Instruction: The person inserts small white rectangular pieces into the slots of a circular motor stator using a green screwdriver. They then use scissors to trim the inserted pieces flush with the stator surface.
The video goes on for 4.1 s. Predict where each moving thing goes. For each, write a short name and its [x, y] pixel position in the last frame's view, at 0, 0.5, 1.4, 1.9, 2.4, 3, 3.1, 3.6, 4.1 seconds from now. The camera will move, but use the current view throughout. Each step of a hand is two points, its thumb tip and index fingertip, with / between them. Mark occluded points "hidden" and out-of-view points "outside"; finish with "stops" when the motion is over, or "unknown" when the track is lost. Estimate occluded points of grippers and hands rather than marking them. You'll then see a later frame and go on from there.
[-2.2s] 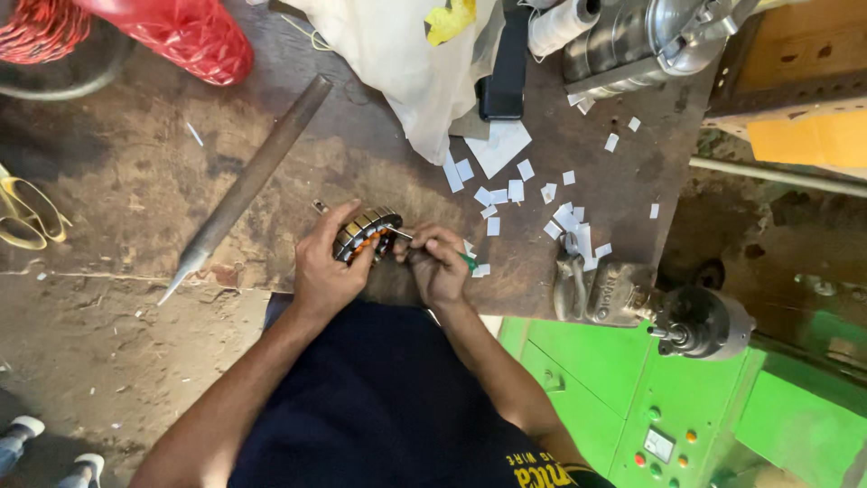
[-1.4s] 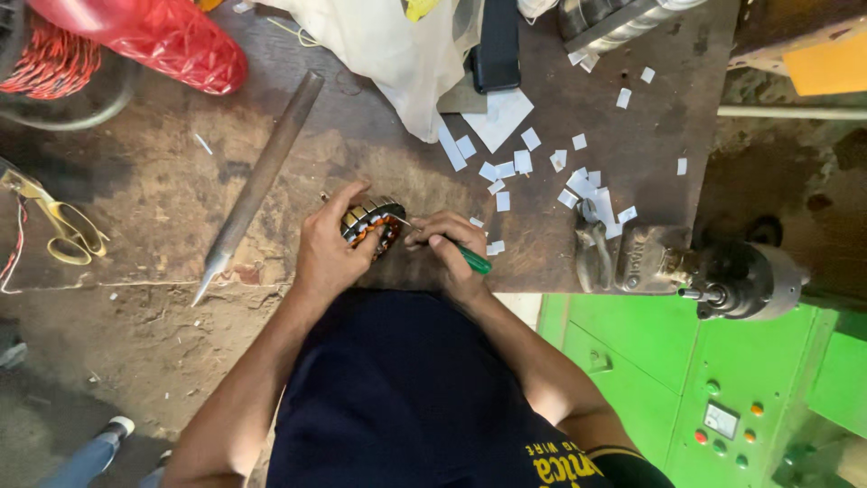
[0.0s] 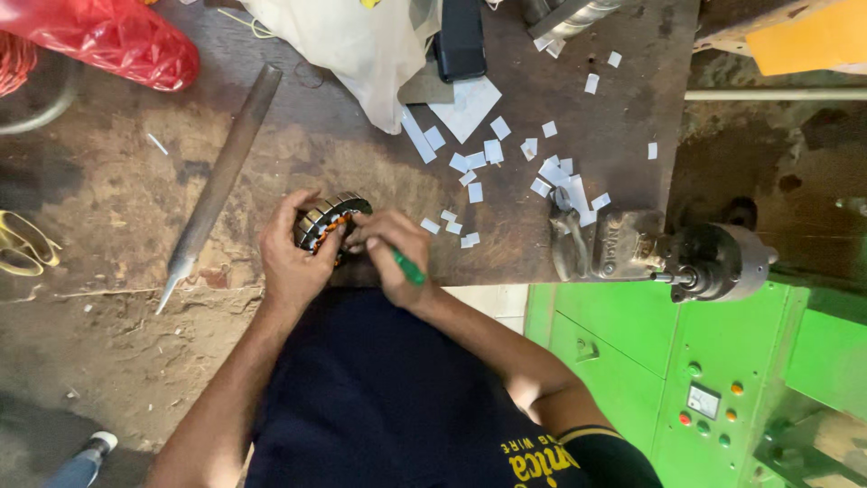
circular motor stator with shaft: [332, 225] [319, 227] [337, 230] [327, 227] [327, 250] [304, 239] [302, 242] [318, 259] [237, 261]
green screwdriver: [398, 258] [393, 227] [515, 202] [521, 191] stops
small white insulation piece: hidden hidden hidden hidden hidden hidden hidden [407, 255] [248, 307]
left hand: [337, 228]/[314, 193] [326, 224]/[297, 197] [342, 223]/[323, 207] [329, 225]/[314, 203] [320, 243]/[285, 207] [286, 239]/[264, 206] [279, 238]/[260, 206] [319, 255]/[283, 222] [252, 314]/[242, 298]
right hand: [378, 244]/[361, 240] [371, 230]/[357, 232] [507, 207]/[526, 201] [511, 202]/[528, 194] [461, 171]/[461, 147] [459, 164]/[459, 149] [454, 178]/[451, 167] [409, 269]/[413, 249] [347, 266]/[336, 245]

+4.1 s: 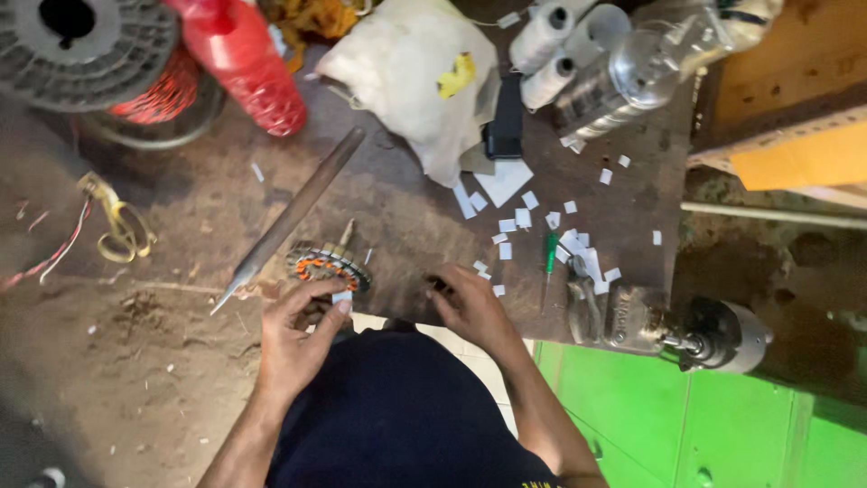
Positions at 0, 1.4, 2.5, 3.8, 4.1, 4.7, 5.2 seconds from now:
brass-handled scissors: [103, 198] [336, 300] [476, 339] [481, 354] [521, 372] [485, 370] [469, 361]
small white insulation piece: [341, 300] hidden [480, 276] [477, 295] [471, 295] [474, 293] [459, 296]
left hand: [343, 306]/[340, 290] [323, 330]/[344, 322] [465, 278]/[475, 277] [479, 295]/[481, 285] [471, 293]/[468, 284] [473, 299]/[476, 280] [459, 302]/[464, 285]
right hand: [428, 293]/[427, 273] [485, 347]/[459, 256] [501, 403]/[466, 369] [467, 384]/[465, 392] [527, 411]/[488, 397] [499, 413]/[464, 397] [455, 389]/[458, 398]

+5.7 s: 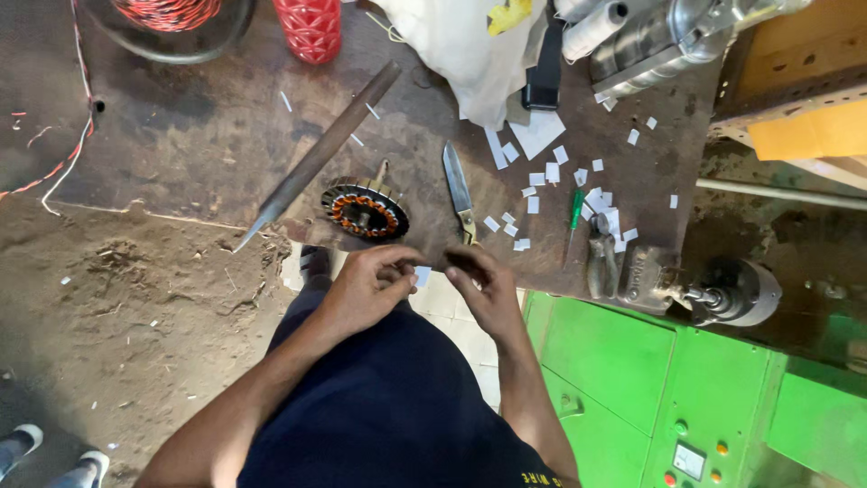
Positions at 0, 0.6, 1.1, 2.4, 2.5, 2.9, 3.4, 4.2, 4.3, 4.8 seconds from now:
circular motor stator with shaft: [364, 213] [364, 213] [364, 213] [364, 213] [364, 213] [364, 213] [364, 213] [401, 212] stops
brass-handled scissors: [465, 214] [465, 214] [483, 215] [473, 267] [471, 266] [462, 269] [474, 231] stops
small white insulation piece: [421, 277] [407, 261] [422, 226] [460, 205] [460, 206] [455, 212] [439, 262] [417, 221] [410, 217] [417, 205]
left hand: [413, 281]/[423, 262] [397, 256]/[401, 234] [415, 226]/[420, 200] [461, 213]/[465, 194] [460, 215]/[465, 198] [449, 216]/[455, 202] [433, 258]/[437, 241] [409, 214]/[398, 196] [407, 218]/[398, 198] [404, 218]/[404, 179]
right hand: [449, 276]/[453, 253] [429, 279]/[438, 265] [482, 263]/[494, 240] [454, 324]/[474, 290] [453, 321]/[474, 289] [452, 297]/[469, 296] [446, 277]/[454, 254] [419, 234]/[424, 227] [413, 230]/[418, 223] [417, 216]/[424, 214]

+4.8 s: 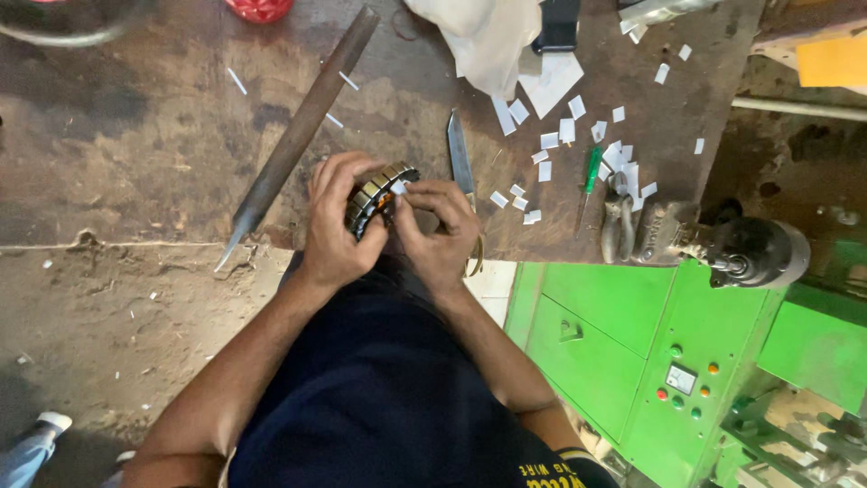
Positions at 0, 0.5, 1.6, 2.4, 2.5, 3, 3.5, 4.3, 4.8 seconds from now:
brass-handled scissors: [466, 191] [463, 192] [415, 223] [461, 179] [461, 167] [444, 146] stops
small white insulation piece: [398, 187] [380, 161] [371, 158] [389, 173] [410, 191] [426, 186] [373, 202] [377, 185] [381, 188]
left hand: [382, 209]/[378, 163] [377, 162]/[384, 148] [376, 161]/[376, 145] [393, 174]/[397, 159] [403, 186]/[405, 175] [382, 207]/[366, 151] [367, 208]/[358, 174] [370, 199]/[356, 172] [373, 199]/[360, 175]
right hand: [399, 200]/[407, 197] [454, 248]/[464, 217] [405, 275]/[444, 270] [447, 229]/[467, 217] [454, 222]/[470, 198] [434, 191]/[438, 178] [380, 216]/[384, 208] [375, 199]/[377, 186] [389, 191]/[411, 154]

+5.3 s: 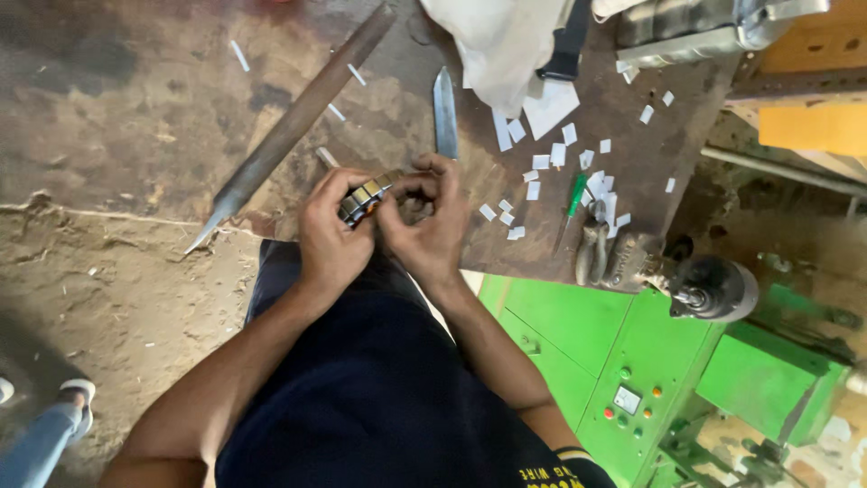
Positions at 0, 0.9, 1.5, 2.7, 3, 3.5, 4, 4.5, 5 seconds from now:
circular motor stator with shaft: [368, 197] [382, 214] [382, 214] [382, 214] [382, 214] [371, 202] [374, 199] [374, 202] [380, 207]
brass-handled scissors: [447, 152] [451, 178] [415, 235] [450, 195] [443, 177] stops
small white insulation piece: [383, 194] [377, 169] [374, 174] hidden hidden [385, 209] [383, 199] [389, 207] hidden
left hand: [376, 203]/[371, 183] [380, 170]/[381, 152] [377, 174]/[373, 158] [415, 229]/[421, 222] [411, 251]/[424, 226] [377, 211]/[367, 180] [378, 208]/[365, 181] [382, 213]/[365, 183] [386, 205]/[369, 179]
right hand: [389, 196]/[419, 162] [445, 226]/[455, 214] [407, 294]/[436, 277] [441, 245]/[456, 226] [419, 251]/[420, 225] [387, 222]/[392, 215] [383, 210]/[391, 201] [399, 207]/[431, 169] [405, 190]/[396, 182]

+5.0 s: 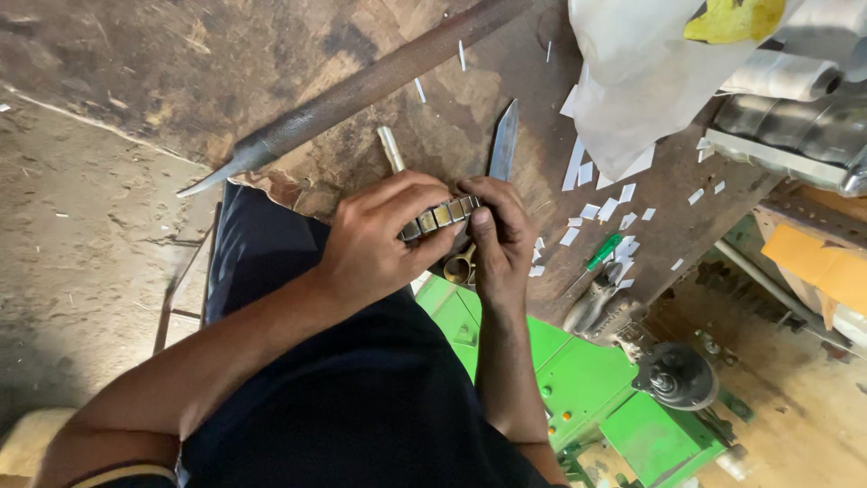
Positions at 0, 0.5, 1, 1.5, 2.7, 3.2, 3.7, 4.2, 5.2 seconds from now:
circular motor stator with shaft: [440, 217] [438, 225] [467, 263] [476, 255] [481, 219] [462, 222] [490, 259] [484, 213] [484, 213]
brass-handled scissors: [499, 174] [499, 174] [499, 174] [499, 174] [499, 174] [499, 174] [499, 174] [529, 193] [520, 347]
small white insulation piece: hidden hidden hidden hidden [528, 214] [490, 227] [524, 275] [544, 298] [589, 410]
left hand: [454, 226]/[448, 190] [455, 228]/[442, 174] [466, 289]/[486, 248] [470, 283]/[504, 260] [483, 227]/[513, 153] [476, 226]/[507, 189] [499, 257]/[550, 241] [541, 300]/[553, 286] [580, 405]/[600, 407]
right hand: [476, 209]/[465, 189] [477, 211]/[468, 190] [485, 268]/[478, 243] [485, 270]/[478, 249] [516, 215]/[526, 199] [493, 231]/[505, 227] [524, 283]/[546, 273] [516, 271]/[537, 247] [543, 474]/[540, 390]

